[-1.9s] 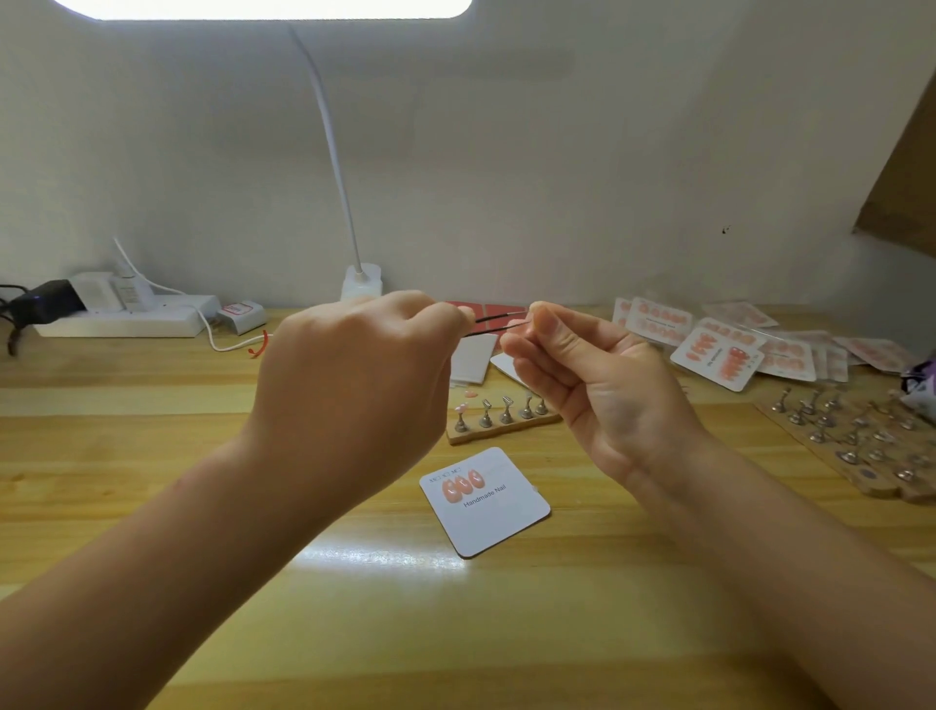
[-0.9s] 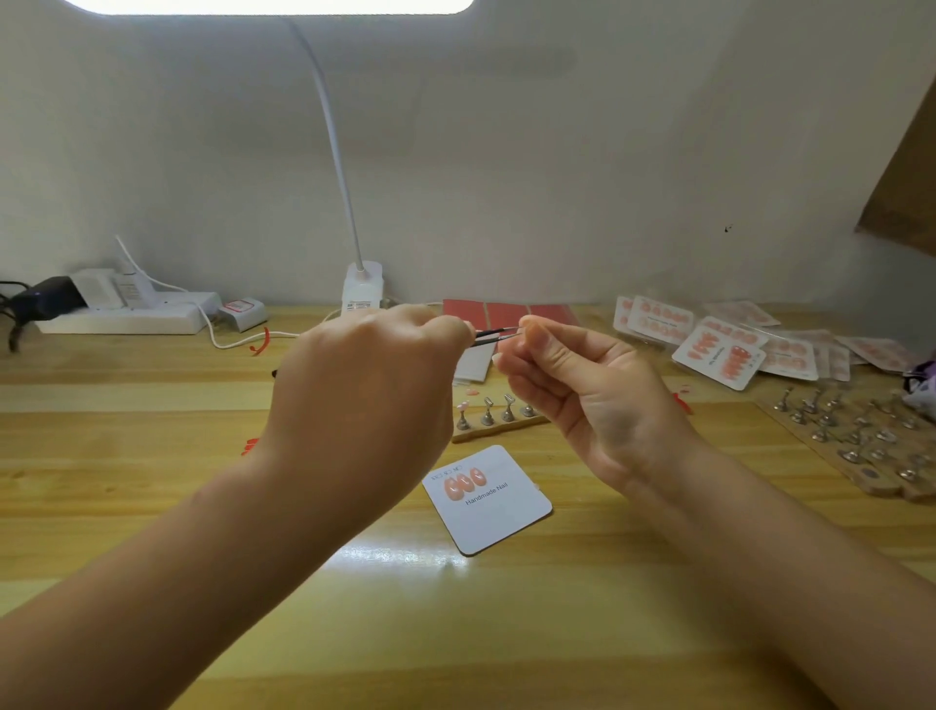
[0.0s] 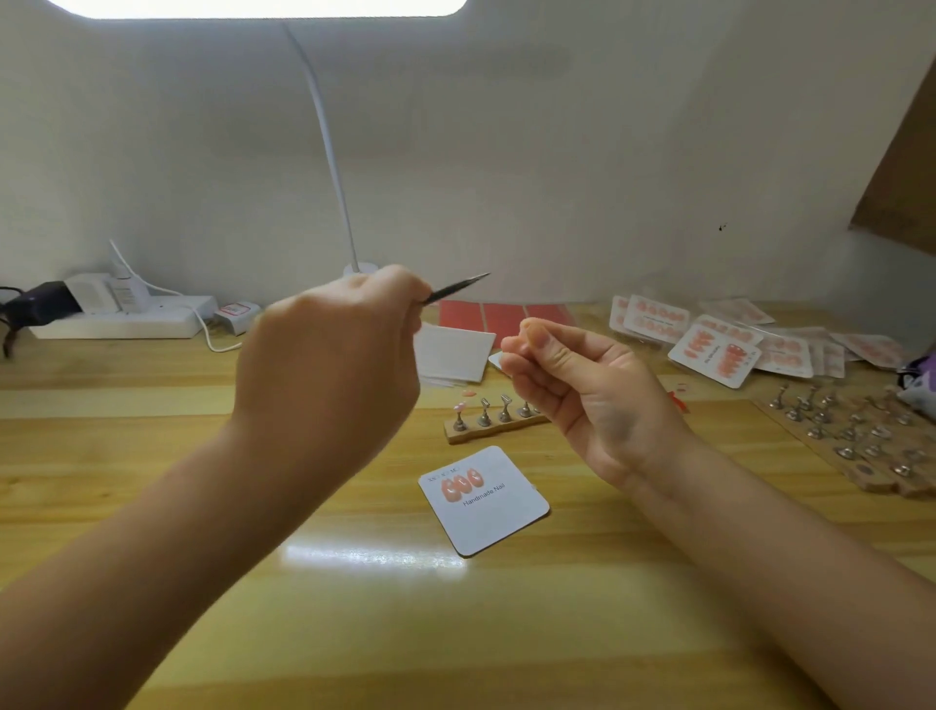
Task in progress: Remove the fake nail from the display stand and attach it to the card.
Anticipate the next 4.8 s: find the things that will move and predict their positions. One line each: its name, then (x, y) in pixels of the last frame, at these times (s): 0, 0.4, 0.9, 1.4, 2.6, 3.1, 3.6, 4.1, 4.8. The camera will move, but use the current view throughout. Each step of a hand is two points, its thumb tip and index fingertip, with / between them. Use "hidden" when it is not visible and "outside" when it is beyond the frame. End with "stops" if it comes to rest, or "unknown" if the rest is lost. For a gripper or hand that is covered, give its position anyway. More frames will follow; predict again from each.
black tweezers: (436, 296) (474, 334) (479, 339) (479, 345) (480, 325) (477, 325) (408, 348) (392, 424) hidden
pink fake nail: (522, 337) (524, 326) (518, 332) (514, 339) (534, 315) (519, 324) (529, 341) (508, 369) (500, 377)
left hand: (398, 305)/(412, 309) (439, 337)/(454, 342) (407, 376)/(433, 366) (396, 398)/(424, 389) (450, 331)/(466, 321) (418, 359)/(445, 334) (378, 348)/(380, 346) (349, 429)/(359, 423) (507, 381)/(517, 370)
right hand: (534, 335)/(518, 328) (540, 327)/(524, 319) (531, 334)/(515, 325) (528, 340)/(511, 335) (550, 316)/(535, 304) (535, 329)/(516, 325) (539, 333)/(529, 334) (515, 359)/(507, 362) (508, 377)/(512, 371)

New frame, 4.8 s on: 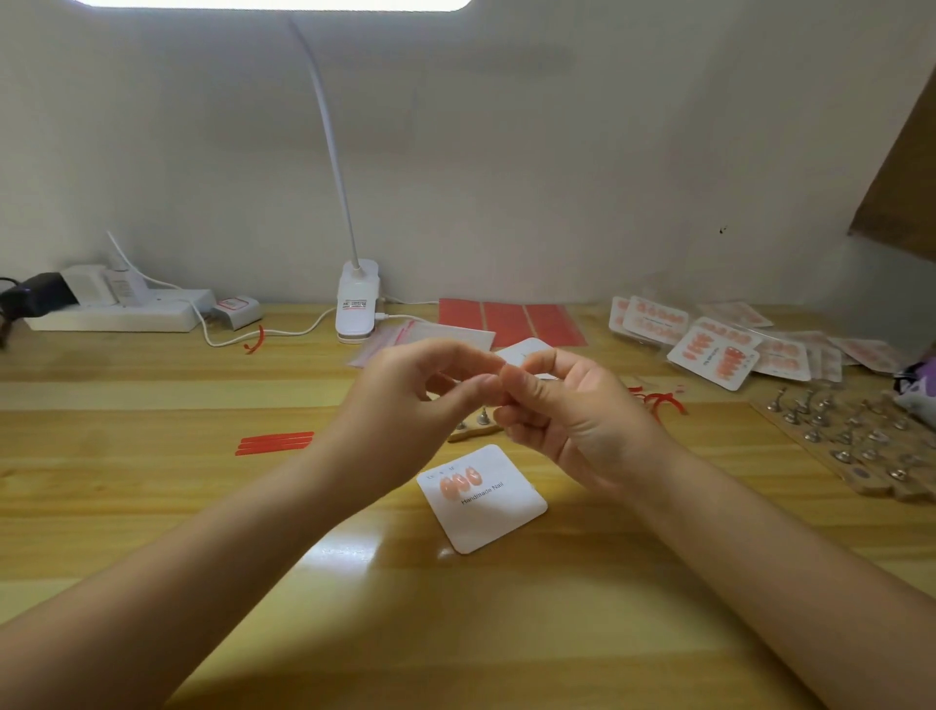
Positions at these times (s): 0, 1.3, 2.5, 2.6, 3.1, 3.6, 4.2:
pink fake nail: (500, 375) (496, 400) (500, 379) (500, 379) (494, 360) stops
left hand: (508, 379)/(517, 368) (503, 409)/(518, 388) (499, 391)/(511, 367) (502, 390)/(513, 369) (497, 374)/(498, 359) (494, 388)/(495, 382) (498, 376)/(499, 379)
right hand: (508, 375)/(512, 370) (488, 392)/(502, 355) (503, 370)/(519, 356) (505, 369)/(527, 361) (500, 368)/(494, 368) (501, 379)/(496, 386) (484, 369)/(494, 387)

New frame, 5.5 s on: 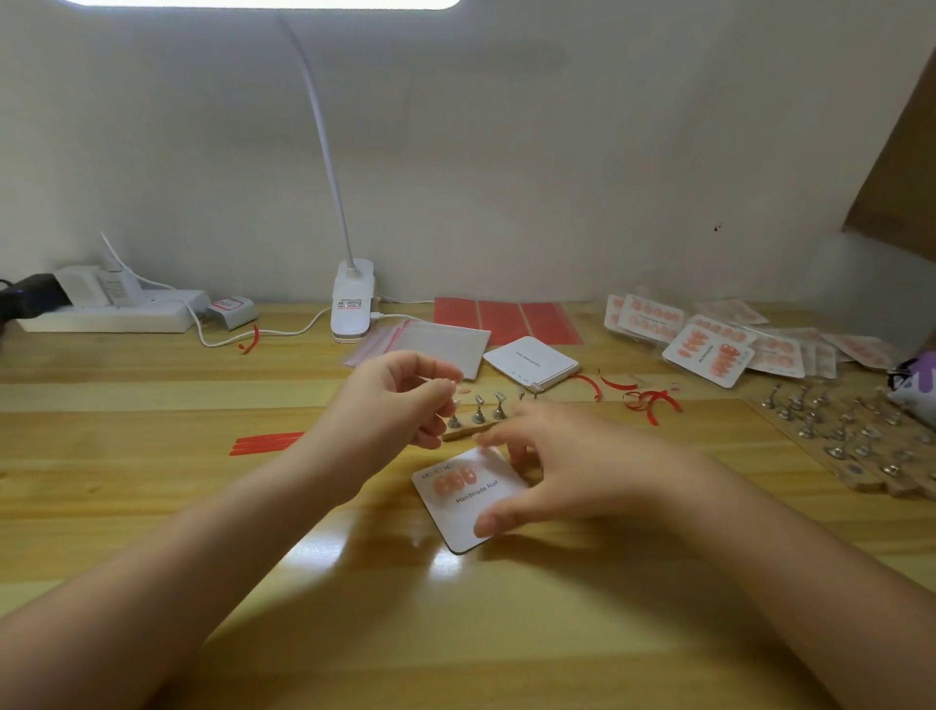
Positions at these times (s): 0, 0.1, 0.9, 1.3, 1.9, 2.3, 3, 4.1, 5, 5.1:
white nail display card: (475, 498) (476, 498) (481, 492) (463, 462) (454, 378) (452, 368) (449, 367) (477, 385) (457, 426) (457, 428)
pink fake nail: (458, 382) (462, 384) hidden hidden (423, 305) (463, 331) (472, 337) (495, 357) (474, 405) (475, 409)
left hand: (446, 386)/(460, 379) (452, 387)/(466, 378) (459, 415)/(460, 403) (439, 393)/(444, 374) (413, 311)/(415, 290) (452, 334)/(437, 333) (459, 336)/(455, 321) (484, 371)/(450, 321) (466, 397)/(460, 391) (466, 403)/(461, 395)
right hand: (473, 527)/(476, 457) (474, 542)/(475, 460) (478, 549)/(493, 439) (489, 430)/(488, 425) (493, 363)/(497, 348) (481, 347)/(482, 325) (485, 344)/(478, 322) (502, 347)/(486, 362) (490, 404)/(458, 418) (489, 407)/(462, 424)

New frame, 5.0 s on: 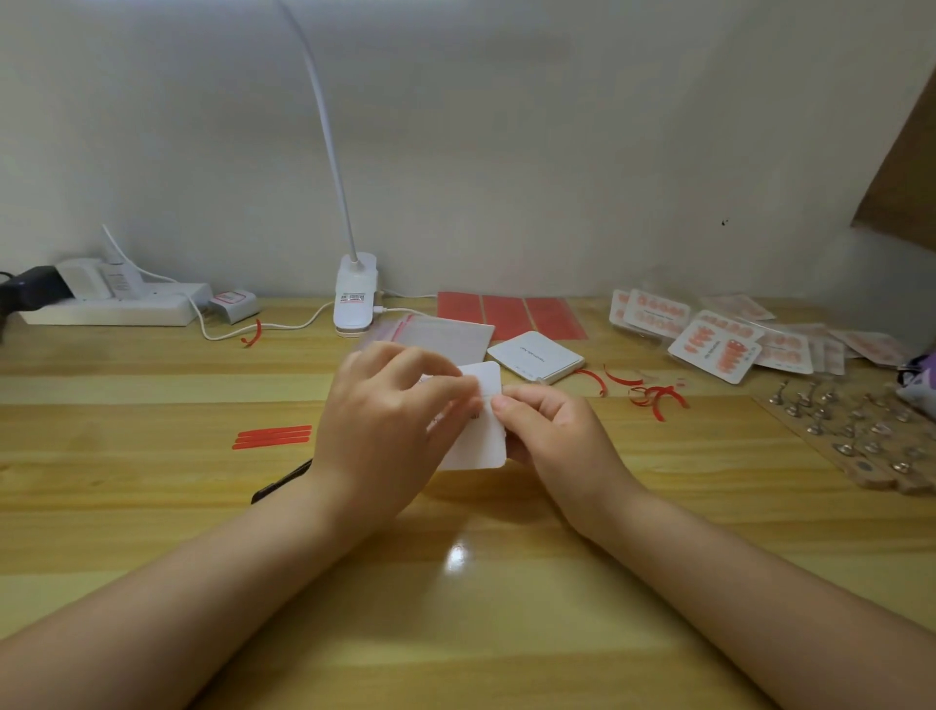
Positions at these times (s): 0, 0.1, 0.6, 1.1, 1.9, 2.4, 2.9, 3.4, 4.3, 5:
white nail display card: (461, 420) (461, 422) (459, 426) (458, 413) (441, 421) (473, 494) stops
pink fake nail: (478, 400) (479, 403) (479, 399) (479, 395) hidden hidden (487, 472) stops
small pink fake nail: hidden hidden hidden hidden hidden hidden (465, 400) (465, 400) (489, 398) (489, 393)
metal nail holder peg: hidden hidden hidden hidden hidden hidden (462, 416) (462, 416) (489, 410) (489, 405)
wooden nail display stand: (505, 416) (505, 416) (505, 416) (505, 416) (505, 416) (505, 416) (505, 416) (480, 422) (472, 429) (472, 429)
left hand: (470, 392)/(464, 385) (470, 397)/(465, 389) (460, 401)/(464, 391) (467, 374)/(455, 322) (481, 408)/(439, 357) (508, 463)/(484, 442) (453, 390)/(437, 414) (469, 428)/(458, 362) (455, 376)/(462, 375) (439, 355)/(474, 353)
right hand: (494, 398)/(462, 412) (494, 401)/(466, 419) (496, 406)/(478, 429) (495, 399)/(462, 403) (532, 337)/(520, 342) (524, 348)/(514, 325) (573, 347)/(602, 317) (484, 418)/(483, 426) (484, 412)/(484, 420) (483, 409)/(484, 414)

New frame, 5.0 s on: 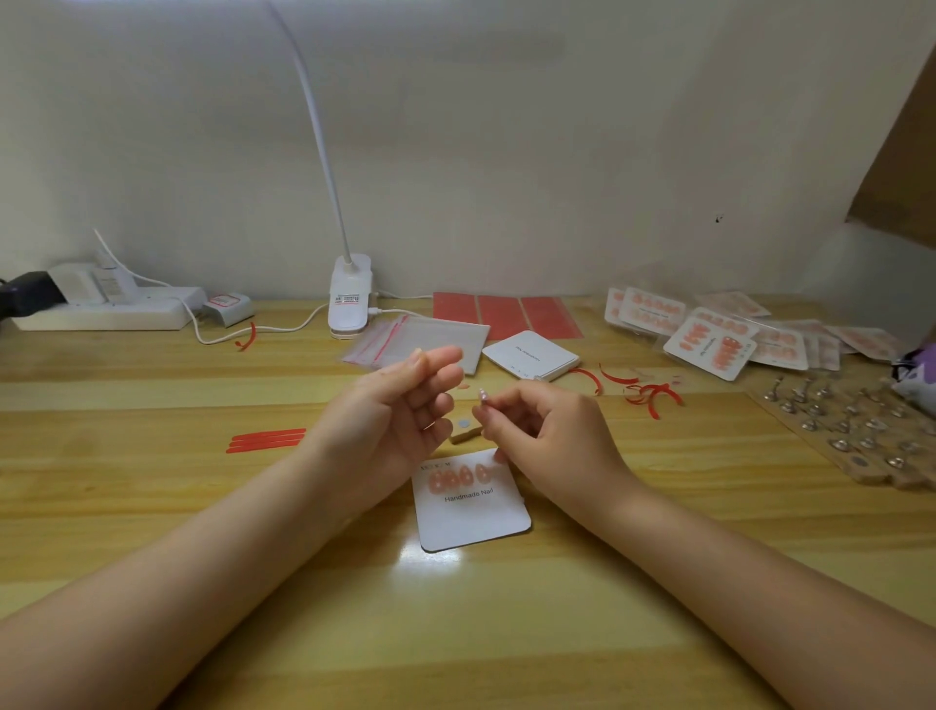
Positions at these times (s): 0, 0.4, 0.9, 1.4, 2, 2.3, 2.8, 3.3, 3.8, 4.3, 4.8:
white nail display card: (469, 499) (469, 499) (469, 499) (469, 499) (469, 499) (469, 499) (469, 499) (468, 495) (467, 490) (460, 468) (437, 400)
pink fake nail: (483, 473) (483, 473) (483, 473) (483, 473) (483, 473) (483, 473) (483, 473) (478, 471) (482, 464) (475, 443) (453, 378)
small pink fake nail: (483, 394) (481, 394) (474, 398) (470, 403) (450, 408) (459, 408) (452, 406) hidden hidden hidden (416, 324)
metal nail holder peg: (483, 405) (481, 406) (479, 410) (473, 413) (479, 403) (471, 420) stops
left hand: (432, 355)/(468, 353) (447, 363)/(469, 356) (484, 417)/(478, 360) (462, 401)/(465, 355) (449, 408)/(445, 363) (458, 411)/(449, 352) (458, 408)/(448, 357) (462, 419)/(450, 355) (447, 420)/(459, 349) (434, 411)/(452, 361) (413, 329)/(401, 290)
right hand: (477, 410)/(478, 414) (478, 410)/(477, 410) (482, 413)/(474, 402) (478, 423)/(471, 415) (478, 413)/(477, 424) (471, 421)/(469, 431) (472, 456)/(480, 437) (483, 534)/(467, 441) (486, 491)/(479, 440) (539, 434)/(500, 428) (477, 397)/(478, 374)

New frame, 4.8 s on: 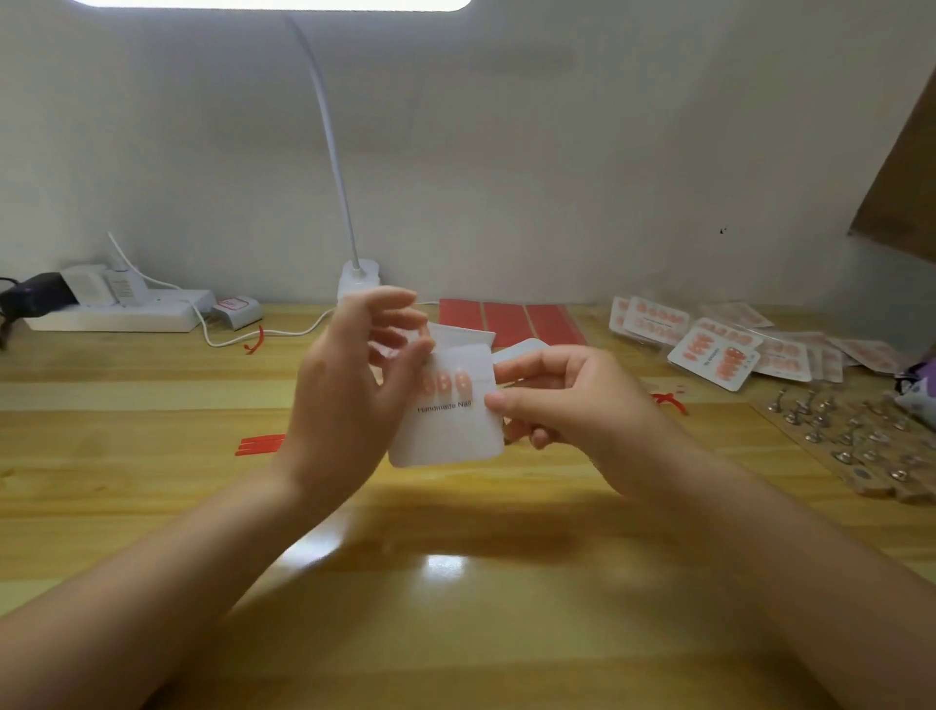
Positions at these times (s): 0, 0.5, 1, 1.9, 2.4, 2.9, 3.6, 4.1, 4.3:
white nail display card: (446, 407) (437, 353) (439, 362) (445, 340) (463, 362) (474, 401) (487, 498) (472, 484) (472, 484)
pink fake nail: (462, 385) (464, 321) (467, 318) (473, 312) (491, 336) (498, 376) (500, 474) (489, 464) (489, 464)
small pink fake nail: (427, 332) (442, 275) (482, 332) (492, 318) (507, 339) (512, 375) (513, 474) (502, 465) (502, 465)
wooden nail display stand: (509, 432) (509, 432) (509, 432) (509, 432) (509, 432) (516, 428) (521, 426) (513, 436) (528, 435)
left hand: (423, 337)/(412, 299) (426, 280)/(424, 276) (464, 322)/(458, 311) (458, 306)/(411, 233) (473, 334)/(447, 269) (480, 373)/(460, 339) (497, 458)/(472, 437) (474, 441)/(463, 412) (476, 439)/(466, 406)
right hand: (485, 404)/(486, 381) (485, 353)/(494, 343) (475, 359)/(489, 346) (494, 353)/(498, 335) (501, 344)/(497, 354) (507, 371)/(508, 388) (565, 409)/(553, 383) (549, 439)/(559, 423) (562, 442)/(581, 435)

